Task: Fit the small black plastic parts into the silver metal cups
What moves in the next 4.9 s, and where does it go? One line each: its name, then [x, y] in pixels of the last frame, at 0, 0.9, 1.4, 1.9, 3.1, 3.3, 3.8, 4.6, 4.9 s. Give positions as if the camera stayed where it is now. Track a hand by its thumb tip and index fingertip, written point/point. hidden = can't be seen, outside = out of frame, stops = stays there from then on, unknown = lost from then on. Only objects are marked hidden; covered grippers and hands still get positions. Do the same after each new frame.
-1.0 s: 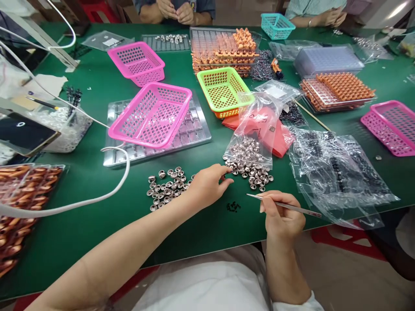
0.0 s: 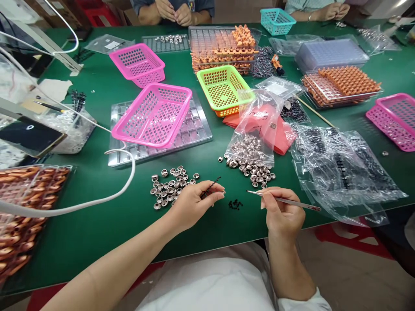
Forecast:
metal tweezers: [284, 200] [254, 210] stops
black plastic sprue strip: [211, 186] [210, 192] [213, 195] [212, 195] [210, 193] [211, 193] [213, 194] [205, 188] [207, 190]
left hand: [223, 193]/[223, 192] [226, 206]/[217, 200] [226, 204]/[216, 201] [223, 205]/[217, 199] [220, 202]/[219, 196] [221, 203]/[219, 197] [218, 201]/[222, 194] [219, 198]/[222, 194] [220, 201]/[225, 195]
right hand: [266, 193]/[269, 195] [235, 206]/[236, 204] [231, 208]/[231, 204] [230, 207]/[230, 203] [232, 206]/[232, 202] stops

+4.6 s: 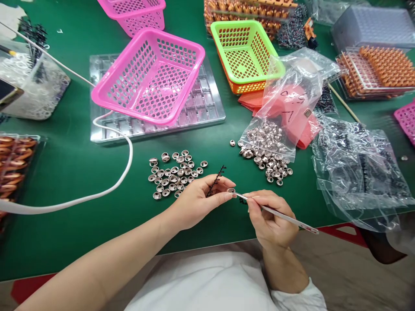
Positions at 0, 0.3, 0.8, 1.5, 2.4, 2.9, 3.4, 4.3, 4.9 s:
metal tweezers: [277, 213] [277, 213] [277, 214] [277, 214] [275, 215] [270, 224] [271, 223] [271, 223] [268, 228]
right hand: [250, 202]/[254, 202] [249, 201]/[253, 201] [250, 203]/[255, 202] [247, 203]/[253, 201] [246, 204]/[252, 202] [242, 207]/[246, 206] stops

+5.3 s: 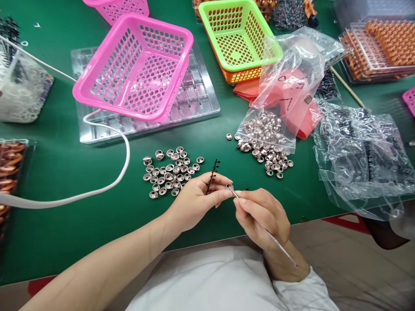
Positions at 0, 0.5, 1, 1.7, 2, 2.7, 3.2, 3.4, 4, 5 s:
metal tweezers: [264, 227] [263, 226] [268, 225] [268, 224] [267, 223] [271, 213] [268, 216] [264, 223] [266, 217] [271, 214]
right hand: [239, 204]/[237, 204] [239, 204]/[236, 205] [241, 203]/[242, 204] [241, 204]/[241, 204] [240, 202]/[241, 203] [242, 198]/[244, 199] [241, 202]/[242, 201] [240, 204]/[237, 203] [240, 202]/[240, 200] [242, 201]/[244, 200]

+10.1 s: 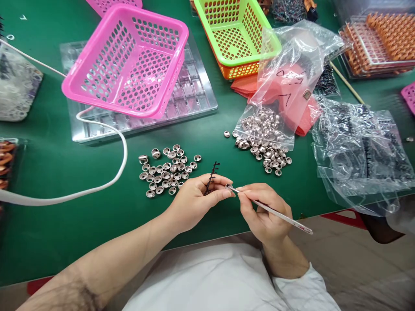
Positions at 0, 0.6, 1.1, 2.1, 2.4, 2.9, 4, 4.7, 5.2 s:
metal tweezers: [270, 210] [271, 211] [271, 212] [270, 208] [269, 205] [277, 207] [289, 211] stops
black plastic sprue strip: [212, 176] [212, 175] [212, 174] [211, 175] [210, 176] [209, 174] [207, 182] stops
silver metal cup: [230, 187] [229, 187] [229, 186] [228, 187] [228, 186] [228, 185] [227, 196] stops
left hand: [235, 190]/[232, 185] [234, 190]/[231, 184] [234, 190]/[231, 184] [233, 190]/[231, 185] [233, 190]/[231, 185] [233, 187]/[231, 181] [234, 195]/[227, 195] stops
right hand: [240, 196]/[243, 196] [242, 197]/[244, 197] [241, 197]/[244, 198] [240, 197]/[243, 195] [239, 195]/[242, 193] [246, 197]/[252, 195] [258, 197]/[267, 198] stops

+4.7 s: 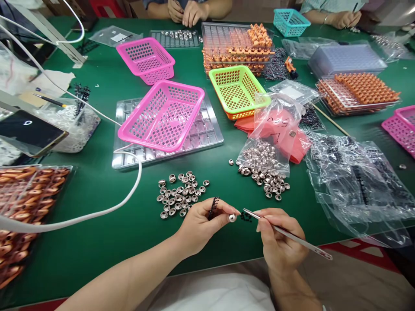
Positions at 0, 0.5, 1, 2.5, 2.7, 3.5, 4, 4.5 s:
metal tweezers: [287, 234] [287, 234] [288, 234] [289, 238] [307, 247] [296, 232] [284, 238] [272, 237]
black plastic sprue strip: [213, 207] [213, 205] [213, 206] [203, 180] [207, 183] [225, 194] [236, 201] [241, 203]
silver metal cup: [231, 162] [231, 162] [231, 162] [231, 162] [231, 162] [233, 177] hidden hidden
left hand: [238, 216]/[234, 216] [236, 214]/[233, 216] [237, 214]/[233, 215] [196, 186]/[203, 179] [223, 176]/[225, 169] [234, 180]/[231, 177] [228, 203]/[230, 199] [229, 206]/[230, 204]
right hand: [261, 220]/[266, 221] [260, 221]/[266, 222] [260, 222]/[267, 222] [262, 226]/[269, 227] [273, 230]/[281, 232] [269, 220]/[274, 221] [256, 228]/[261, 227] [245, 225]/[249, 224]

